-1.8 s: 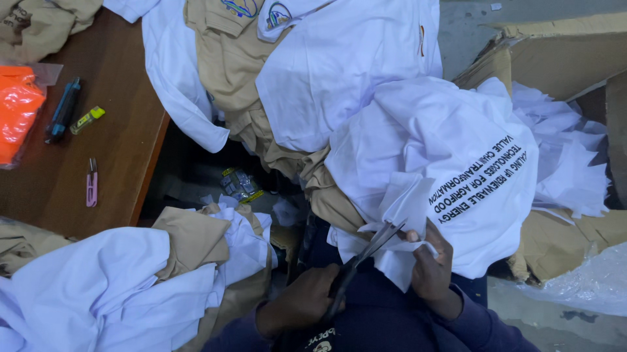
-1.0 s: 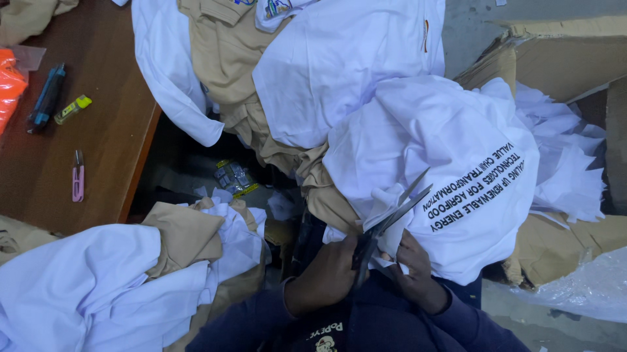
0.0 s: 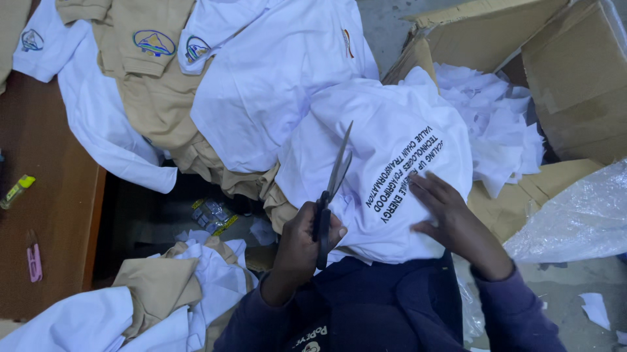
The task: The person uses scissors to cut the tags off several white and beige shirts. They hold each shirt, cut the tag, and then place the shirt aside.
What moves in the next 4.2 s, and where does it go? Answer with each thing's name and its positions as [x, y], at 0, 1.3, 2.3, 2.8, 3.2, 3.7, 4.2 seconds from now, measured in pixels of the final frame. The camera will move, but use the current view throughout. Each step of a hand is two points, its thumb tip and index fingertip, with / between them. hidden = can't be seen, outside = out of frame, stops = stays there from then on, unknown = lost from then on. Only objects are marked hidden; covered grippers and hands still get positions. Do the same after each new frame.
black-handled scissors: [326, 198] outside outside [300, 209] [273, 193] [301, 149] [372, 200]
white polo shirt with black lettering: [382, 166] outside outside outside stops
beige polo shirt with German Cooperation logo: [254, 224] [254, 224] [298, 204] [335, 185] [332, 175] [344, 160] [334, 167]
left hand: [345, 231]/[333, 224] outside outside [313, 234]/[302, 230] [301, 214]/[291, 207] [328, 179]/[318, 170] [379, 238]/[365, 218]
right hand: [421, 234]/[414, 187] [336, 172]/[329, 168] [398, 188]/[396, 190] [447, 185]/[452, 190] [395, 182]/[391, 174] [404, 201]/[400, 186] [419, 243]/[385, 204]

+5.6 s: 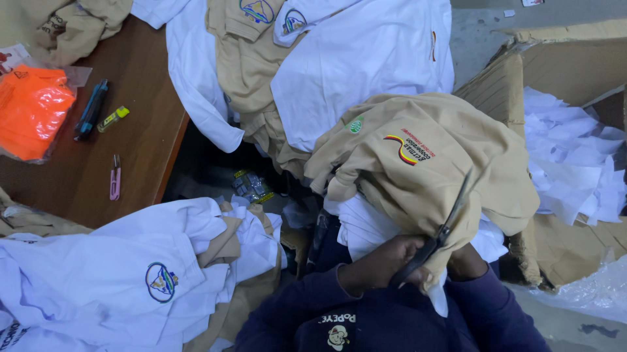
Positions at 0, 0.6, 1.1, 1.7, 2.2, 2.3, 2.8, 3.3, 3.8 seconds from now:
black-handled scissors: [440, 238] [355, 157] [395, 198] [366, 177] [376, 163] [383, 169] [424, 195] [373, 265] [397, 247]
beige polo shirt with German Cooperation logo: [426, 166] [431, 165] [442, 162] [441, 154] [438, 159] [438, 159] [436, 160] [438, 157] [433, 160]
white embroidery backing piece: [437, 291] [414, 231] [421, 195] [441, 213] [453, 216] [458, 220] [468, 198] [478, 183] [467, 198]
left hand: [431, 277]/[431, 265] [382, 194]/[377, 189] [415, 227]/[410, 216] [395, 211]/[381, 193] [406, 212]/[398, 201] [411, 218]/[408, 205] [424, 236]/[416, 215] [357, 296]/[353, 290] [388, 280]/[383, 275]
right hand: [418, 231]/[409, 215] [444, 244]/[444, 247] [464, 212]/[462, 219] [467, 198]/[484, 204] [376, 252]/[410, 222] [393, 239]/[414, 231] [471, 212]/[457, 224] [488, 187]/[469, 186] [464, 208]/[455, 203]

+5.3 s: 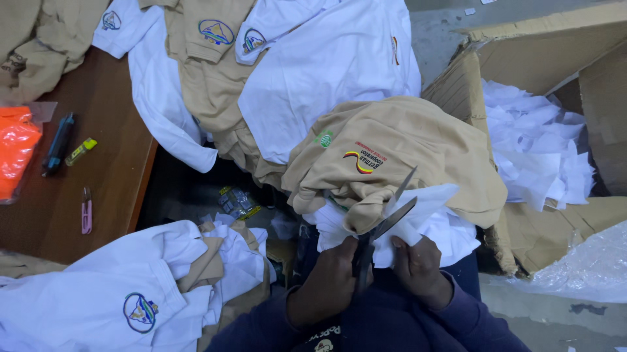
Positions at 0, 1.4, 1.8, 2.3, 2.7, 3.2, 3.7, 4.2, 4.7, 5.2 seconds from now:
black-handled scissors: [370, 237] [318, 273] [322, 273] [333, 266] [366, 231] [360, 228] [381, 210] [377, 170] [420, 177] [405, 168]
beige polo shirt with German Cooperation logo: [397, 158] [384, 165] [382, 163] [384, 165] [393, 162] [407, 157] [400, 162] stops
white embroidery backing piece: [411, 217] [382, 225] [380, 233] [382, 246] [401, 239] [502, 224] [451, 233] [399, 249] [399, 243] [395, 243]
left hand: [370, 268]/[364, 253] [290, 315]/[294, 295] [303, 310]/[297, 301] [312, 296]/[314, 284] [341, 256]/[331, 252] [332, 237]/[337, 225] [400, 261]/[386, 222] [380, 209]/[370, 197] [412, 206]/[405, 199] [403, 207]/[392, 194]
right hand: [402, 241]/[402, 240] [364, 245]/[368, 246] [362, 256]/[363, 258] [364, 270]/[362, 271] [387, 257]/[397, 273] [528, 221]/[538, 223] [499, 205]/[481, 208] [417, 250]/[432, 254] [433, 264]/[406, 246] [410, 272]/[402, 259]

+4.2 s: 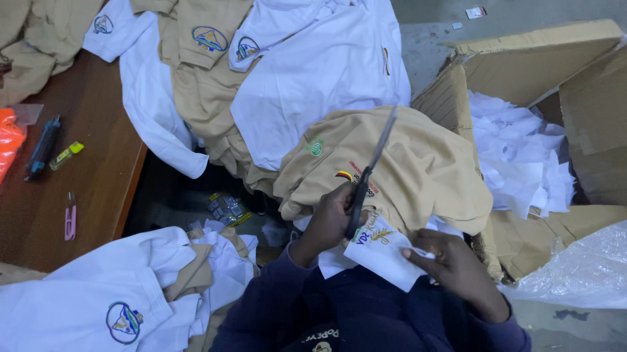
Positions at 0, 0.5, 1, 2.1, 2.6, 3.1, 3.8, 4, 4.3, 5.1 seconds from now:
black-handled scissors: [365, 176] [408, 183] [393, 175] [334, 271] [327, 275] [328, 272] [326, 263] [328, 263] [323, 258] [286, 217]
beige polo shirt with German Cooperation logo: [390, 168] [388, 166] [386, 167] [380, 167] [381, 167] [376, 166] [367, 168] [369, 170] stops
white embroidery backing piece: [387, 254] [388, 249] [383, 249] [398, 238] [394, 220] [388, 226] [364, 247] [356, 244] [354, 247] [359, 236]
left hand: [368, 215]/[359, 203] [400, 212]/[392, 205] [390, 213]/[380, 200] [330, 319]/[325, 292] [316, 314]/[309, 304] [319, 306]/[311, 294] [320, 292]/[310, 290] [321, 300]/[311, 293] [317, 293]/[311, 282] [298, 243]/[293, 241]
right hand: [404, 255]/[419, 259] [420, 269]/[394, 251] [398, 277]/[389, 264] [394, 226]/[381, 233] [392, 214]/[383, 214] [383, 231]/[378, 234] [353, 254]/[355, 248] [346, 257]/[349, 248] [343, 263]/[338, 255] [353, 248]/[344, 233]

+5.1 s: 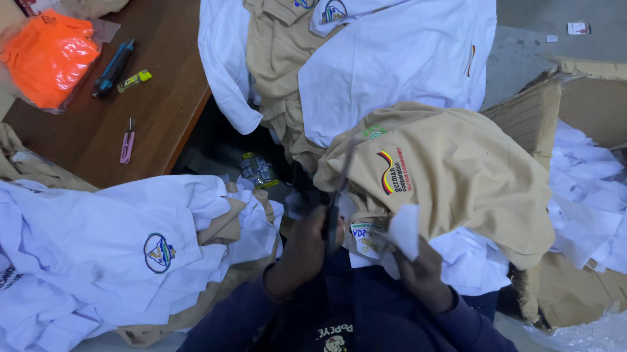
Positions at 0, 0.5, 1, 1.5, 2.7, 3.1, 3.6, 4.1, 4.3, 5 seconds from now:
black-handled scissors: [337, 198] [372, 186] [361, 198] [358, 189] [403, 210] [398, 224] [378, 207] [388, 213] [367, 182] [384, 158]
beige polo shirt with German Cooperation logo: [438, 176] [446, 177] [445, 181] [445, 189] [453, 191] [448, 190] [447, 190] [453, 192] stops
white embroidery backing piece: [402, 237] [580, 243] hidden hidden hidden hidden hidden hidden hidden hidden
left hand: [344, 228]/[338, 224] [381, 225]/[374, 218] [378, 232]/[374, 224] [383, 209]/[370, 194] [388, 264]/[388, 243] [407, 266]/[407, 250] [402, 255]/[391, 245] [385, 223]/[398, 224] [395, 219]/[389, 205] [428, 213]/[424, 184]
right hand: [395, 248]/[389, 229] [623, 230]/outside [405, 234]/[411, 221] [448, 222]/[431, 222] [418, 233]/[411, 224] [413, 221]/[426, 194] [406, 241]/[426, 206] [459, 221]/[435, 213] [404, 252]/[418, 222] [493, 210]/[457, 194]

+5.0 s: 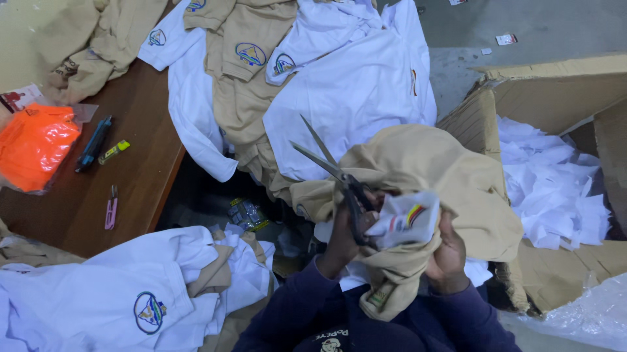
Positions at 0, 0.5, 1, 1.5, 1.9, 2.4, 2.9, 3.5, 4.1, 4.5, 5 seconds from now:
black-handled scissors: [344, 179] [334, 189] [338, 186] [329, 163] [337, 180] [349, 185] [381, 153] [366, 218] [380, 220] [378, 254] [349, 277]
beige polo shirt with German Cooperation logo: [416, 200] [421, 205] [419, 202] [429, 196] [423, 197] [418, 205] [424, 204] [416, 197] [412, 197] [420, 200] [420, 195]
white backing sheet with logo stitching: [407, 219] [407, 223] [386, 216] [389, 229] [410, 220] [408, 212] [415, 227] [401, 224] [414, 234] [426, 214] [415, 187]
left hand: [392, 221]/[384, 196] [368, 225]/[370, 208] [369, 217]/[354, 207] [360, 205]/[357, 186] [375, 215]/[374, 204] [374, 213]/[363, 198] [395, 180]/[389, 175] [386, 261]/[390, 252] [388, 275]/[387, 266] [375, 287]/[373, 286] [347, 313]/[346, 310]
right hand: [450, 209]/[417, 200] [425, 202]/[416, 181] [439, 216]/[465, 195] [438, 265]/[422, 253] [496, 247]/[474, 243] [408, 255]/[402, 230] [411, 254]/[414, 265] [401, 254]/[392, 251] [411, 225]/[402, 220] [428, 200]/[418, 202] [418, 173]/[411, 182]

